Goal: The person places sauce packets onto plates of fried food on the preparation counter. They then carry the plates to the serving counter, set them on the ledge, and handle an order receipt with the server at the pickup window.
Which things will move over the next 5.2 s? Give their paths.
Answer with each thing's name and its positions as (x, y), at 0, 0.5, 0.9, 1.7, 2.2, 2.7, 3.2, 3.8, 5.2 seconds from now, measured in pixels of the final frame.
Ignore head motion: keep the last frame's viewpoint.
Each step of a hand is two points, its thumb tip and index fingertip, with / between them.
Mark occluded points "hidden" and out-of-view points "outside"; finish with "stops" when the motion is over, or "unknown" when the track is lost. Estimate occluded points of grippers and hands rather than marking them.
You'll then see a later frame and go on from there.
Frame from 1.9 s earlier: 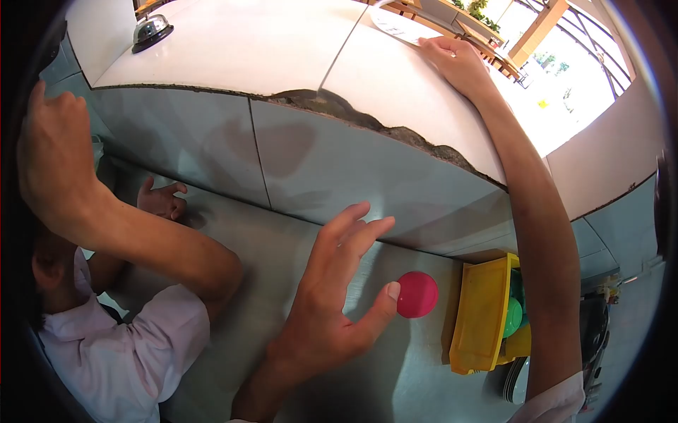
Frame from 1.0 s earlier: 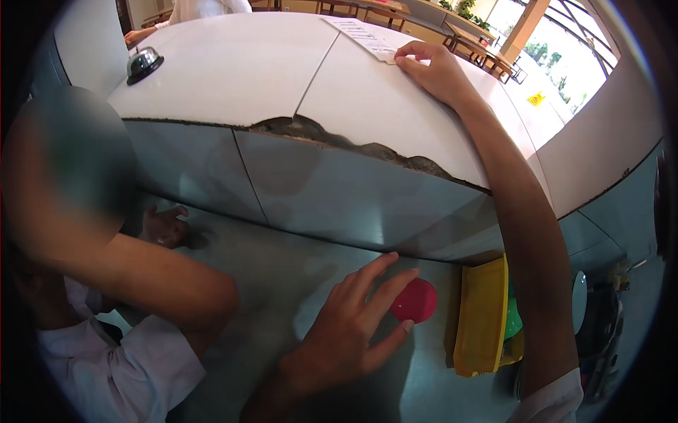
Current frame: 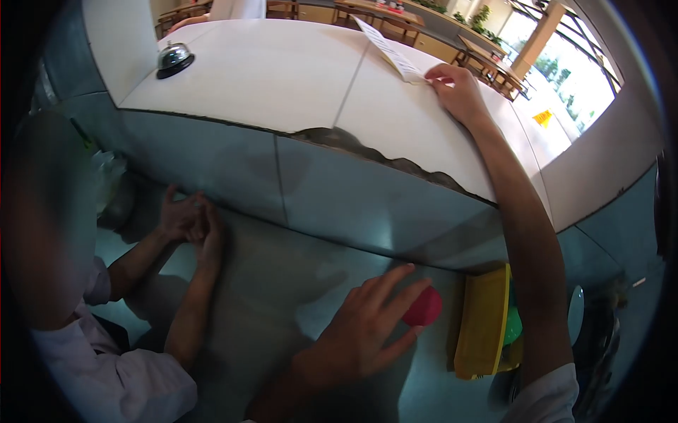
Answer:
left hand: (419, 331)/(429, 280) (429, 332)/(443, 284) unknown
right hand: (434, 81)/(428, 76) (423, 85)/(420, 80) (426, 83)/(424, 79) (423, 80)/(428, 77) (433, 83)/(427, 81) (431, 83)/(426, 79) (437, 79)/(438, 74) (439, 79)/(439, 74) (410, 152)/(392, 107)

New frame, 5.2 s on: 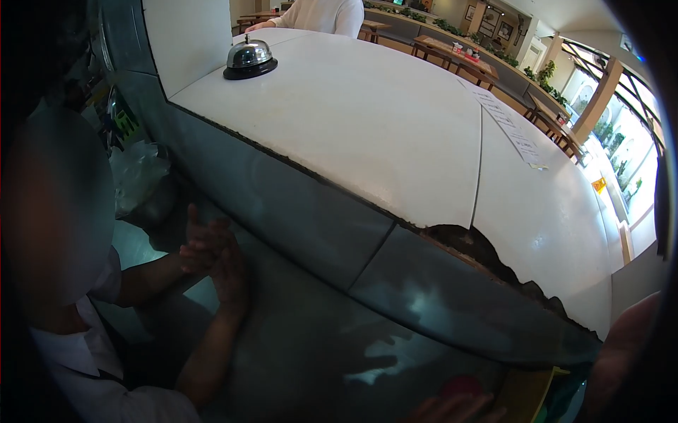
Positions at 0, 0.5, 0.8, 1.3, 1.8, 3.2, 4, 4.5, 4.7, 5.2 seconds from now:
white paper order receipt: (506, 125) (506, 125) (506, 125) (506, 125) (506, 125) (504, 118) (494, 131) (493, 126) (508, 127) (507, 118)
left hand: (231, 266)/(256, 244) (202, 245)/(208, 225) (205, 246)/(210, 223) (205, 245)/(212, 223) outside/(469, 411) outside outside outside outside outside/(495, 422)
right hand: (590, 323)/(618, 284) (576, 292)/(595, 261) (568, 291)/(584, 262) (567, 287)/(582, 261) (605, 237)/(625, 204) (547, 165)/(545, 154) (540, 156)/(538, 158) (541, 156)/(543, 154) (546, 161)/(546, 151) (547, 170)/(544, 131)

